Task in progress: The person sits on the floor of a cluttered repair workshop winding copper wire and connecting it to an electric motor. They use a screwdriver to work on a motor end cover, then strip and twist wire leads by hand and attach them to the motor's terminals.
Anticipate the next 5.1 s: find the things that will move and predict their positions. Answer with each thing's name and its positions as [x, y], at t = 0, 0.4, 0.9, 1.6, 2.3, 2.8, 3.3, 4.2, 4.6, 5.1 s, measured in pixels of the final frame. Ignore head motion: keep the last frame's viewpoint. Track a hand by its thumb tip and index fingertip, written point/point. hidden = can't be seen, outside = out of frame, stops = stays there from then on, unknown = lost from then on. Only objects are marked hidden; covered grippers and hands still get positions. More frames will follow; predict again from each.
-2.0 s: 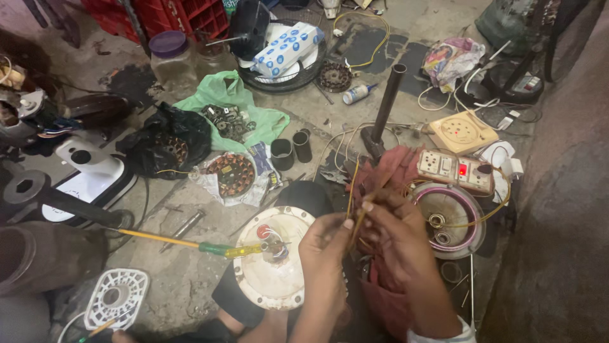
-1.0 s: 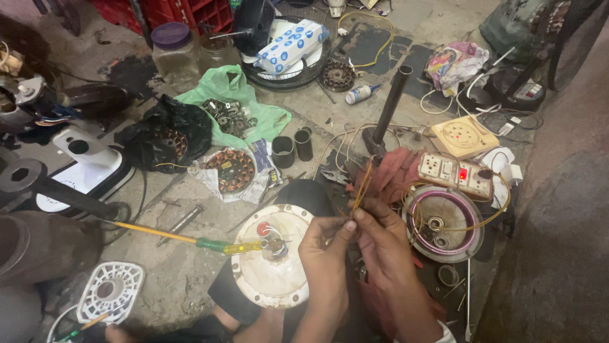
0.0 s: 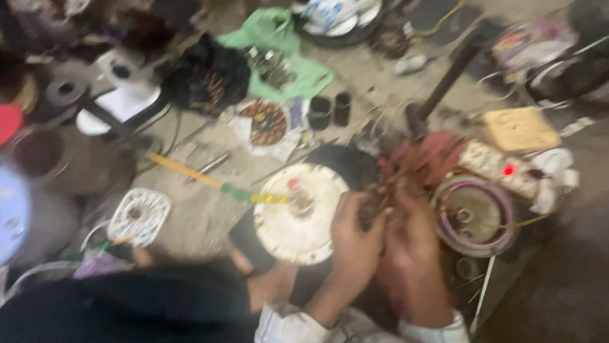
yellow tester screwdriver: [273, 198] [276, 197] [288, 213] [294, 222] [297, 227] [294, 216] [294, 211] [298, 220] stops
yellow wire leads: [388, 195] [391, 213] [371, 215] [346, 226] [340, 216] [368, 212] [365, 211] [339, 230] [335, 234] [343, 232]
left hand: [384, 209]/[374, 198] [267, 210]/[251, 181] [288, 232]/[282, 232] [301, 232]/[311, 242] [319, 238]/[312, 246] [300, 229]/[300, 235] [300, 224]/[304, 228] [323, 240]/[318, 235] stops
right hand: [403, 185]/[396, 178] [400, 206]/[394, 207] [377, 223]/[371, 228] [354, 232]/[348, 238] [351, 222]/[346, 227] [375, 219]/[369, 226] [372, 218]/[364, 224] [349, 235]/[344, 239] [344, 241]/[341, 245] [353, 240]/[347, 251]

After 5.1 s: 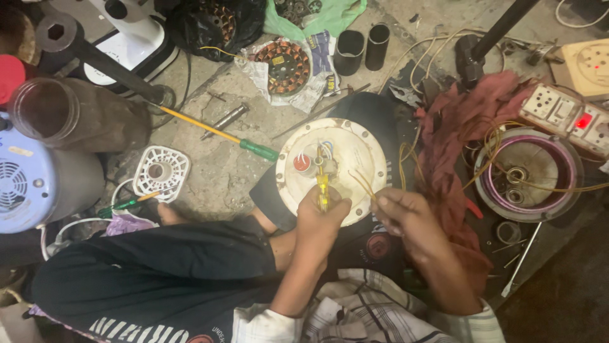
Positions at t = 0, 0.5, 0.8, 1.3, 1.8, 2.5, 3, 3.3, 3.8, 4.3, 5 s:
yellow tester screwdriver: [323, 183] [323, 175] [338, 222] hidden hidden hidden hidden hidden hidden hidden hidden
yellow wire leads: [370, 191] [387, 182] [403, 176] [425, 178] [387, 169] [400, 175] [398, 178] [407, 179] [423, 189] [423, 191] [408, 171]
dark electrical plug: outside outside outside outside outside [605, 128] outside [500, 156] [481, 194] [494, 184] [517, 162]
left hand: [349, 201]/[341, 198] [334, 191]/[341, 186] [344, 243]/[349, 240] [384, 230]/[376, 208] [381, 187]/[389, 197] [390, 192]/[394, 203] [389, 193]/[392, 203] [398, 196]/[401, 206] [405, 203]/[407, 214] [402, 202]/[406, 215] [395, 186]/[398, 194]
right hand: [382, 200]/[374, 210] [397, 193]/[388, 202] [409, 187]/[400, 194] [429, 188]/[424, 180] outside [555, 142]/[580, 115] outside [506, 124]/[506, 114] [469, 165]/[464, 148] [482, 155]/[477, 153] [498, 167]/[507, 122]

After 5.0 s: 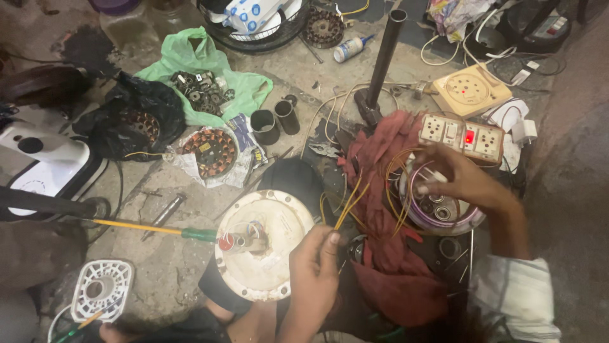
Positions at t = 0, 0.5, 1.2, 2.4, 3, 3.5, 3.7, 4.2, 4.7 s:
yellow tester screwdriver: hidden hidden hidden hidden hidden [334, 284] [327, 293] [263, 264] [267, 261]
yellow wire leads: [342, 217] [329, 221] [336, 229] [337, 219] [361, 201] [383, 216] [396, 220] stops
dark electrical plug: [433, 180] [491, 217] [510, 131] [493, 136] stops
left hand: [334, 234]/[340, 240] [323, 239]/[330, 247] [328, 248]/[329, 241] [336, 238]/[339, 239] [356, 226]/[355, 222] [332, 313]/[316, 308] [306, 311]/[304, 297] [259, 300]/[263, 295] [265, 296]/[269, 290]
right hand: [421, 188]/[415, 148] [463, 218]/[498, 169] [493, 132]/[492, 128] [504, 103]/[527, 88] [362, 212]/[356, 207] [393, 195]/[385, 195] [419, 189]/[409, 191] stops

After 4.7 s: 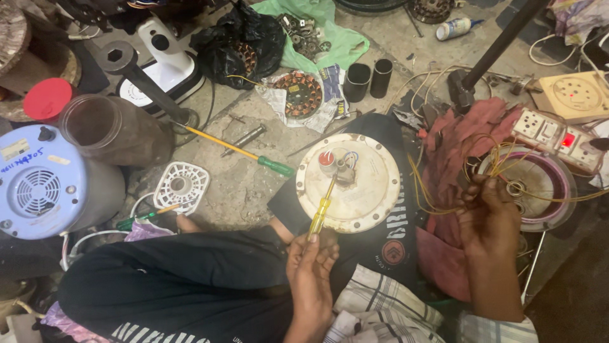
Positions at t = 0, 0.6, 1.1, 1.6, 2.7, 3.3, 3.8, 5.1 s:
yellow tester screwdriver: [322, 210] [333, 195] [334, 192] [343, 186] [350, 179] [341, 182] [338, 189] [337, 191]
yellow wire leads: [459, 205] [452, 205] [445, 199] [435, 190] [425, 182] [403, 185] [384, 193] [379, 196]
left hand: [314, 239]/[316, 236] [329, 216]/[337, 213] [330, 211]/[335, 201] [337, 208]/[348, 198] [350, 193]/[362, 191] [352, 200]/[354, 207] [349, 205]/[351, 212] [352, 207]/[353, 214]
right hand: [494, 179]/[482, 179] [478, 182]/[472, 179] [462, 181]/[460, 178] [451, 178]/[446, 176] [431, 182]/[426, 178] [412, 196]/[407, 190] [398, 198]/[392, 201] [394, 201]/[385, 204]

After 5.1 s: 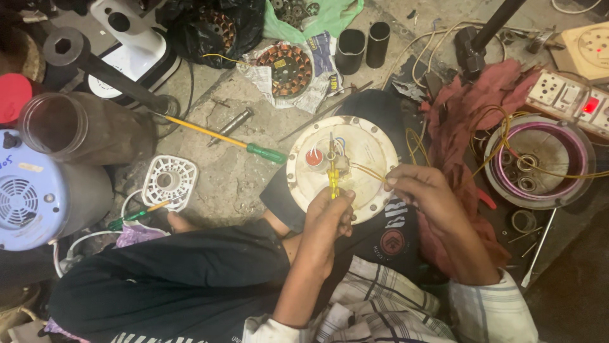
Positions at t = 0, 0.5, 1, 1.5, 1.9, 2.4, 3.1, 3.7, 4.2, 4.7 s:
yellow tester screwdriver: [333, 177] [333, 178] [332, 191] [321, 192] [316, 192] [315, 193] [315, 192] [314, 194] [330, 189] [333, 183]
yellow wire leads: [379, 177] [376, 181] [388, 185] [374, 188] [368, 187] [365, 186] [363, 188] [381, 177] [414, 162] [422, 159]
round white fan motor: [342, 171] [342, 171] [339, 172] [329, 174] [325, 176] [324, 177] [324, 179] [321, 180] [335, 185] [341, 175]
left hand: [349, 193]/[351, 201] [355, 204]/[345, 207] [353, 214]/[344, 218] [347, 217]/[334, 223] [344, 216]/[330, 224] [341, 216]/[330, 224] [341, 218]/[331, 225] [340, 219]/[329, 223] [352, 218]/[346, 217] [354, 210]/[346, 211]
right hand: [394, 183]/[385, 185] [391, 185]/[382, 189] [403, 191]/[392, 189] [390, 193]/[379, 192] [384, 191]/[376, 196] [381, 191]/[370, 194] [376, 194]/[368, 197] [394, 189]/[388, 189] [427, 175]/[418, 172] [437, 167]/[428, 166]

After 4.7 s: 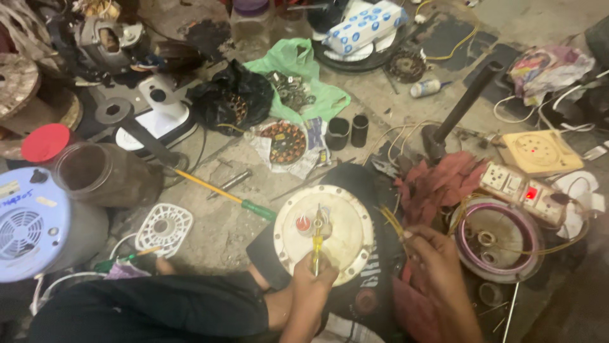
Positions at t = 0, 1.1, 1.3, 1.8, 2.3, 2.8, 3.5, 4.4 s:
yellow tester screwdriver: [317, 243] [322, 236] [319, 240] [318, 242] [316, 243] [314, 249] [300, 254] [296, 252]
yellow wire leads: [398, 228] [378, 228] [363, 241] [363, 243] [357, 244] [354, 249] [344, 249] [339, 249]
round white fan motor: [324, 235] [326, 233] [326, 233] [326, 233] [326, 233] [324, 234] [306, 233] [303, 234]
left hand: [334, 271]/[327, 271] [327, 248]/[335, 260] [331, 252]/[331, 261] [338, 258]/[337, 256] [340, 262]/[330, 262] [330, 272]/[326, 270] [321, 273]/[312, 277] [318, 272]/[309, 276]
right hand: [411, 236]/[403, 235] [391, 239]/[385, 237] [376, 252]/[368, 253] [376, 251]/[368, 257] [369, 252]/[363, 258] [366, 259]/[358, 262] [361, 260]/[351, 260] [351, 258]/[342, 257]

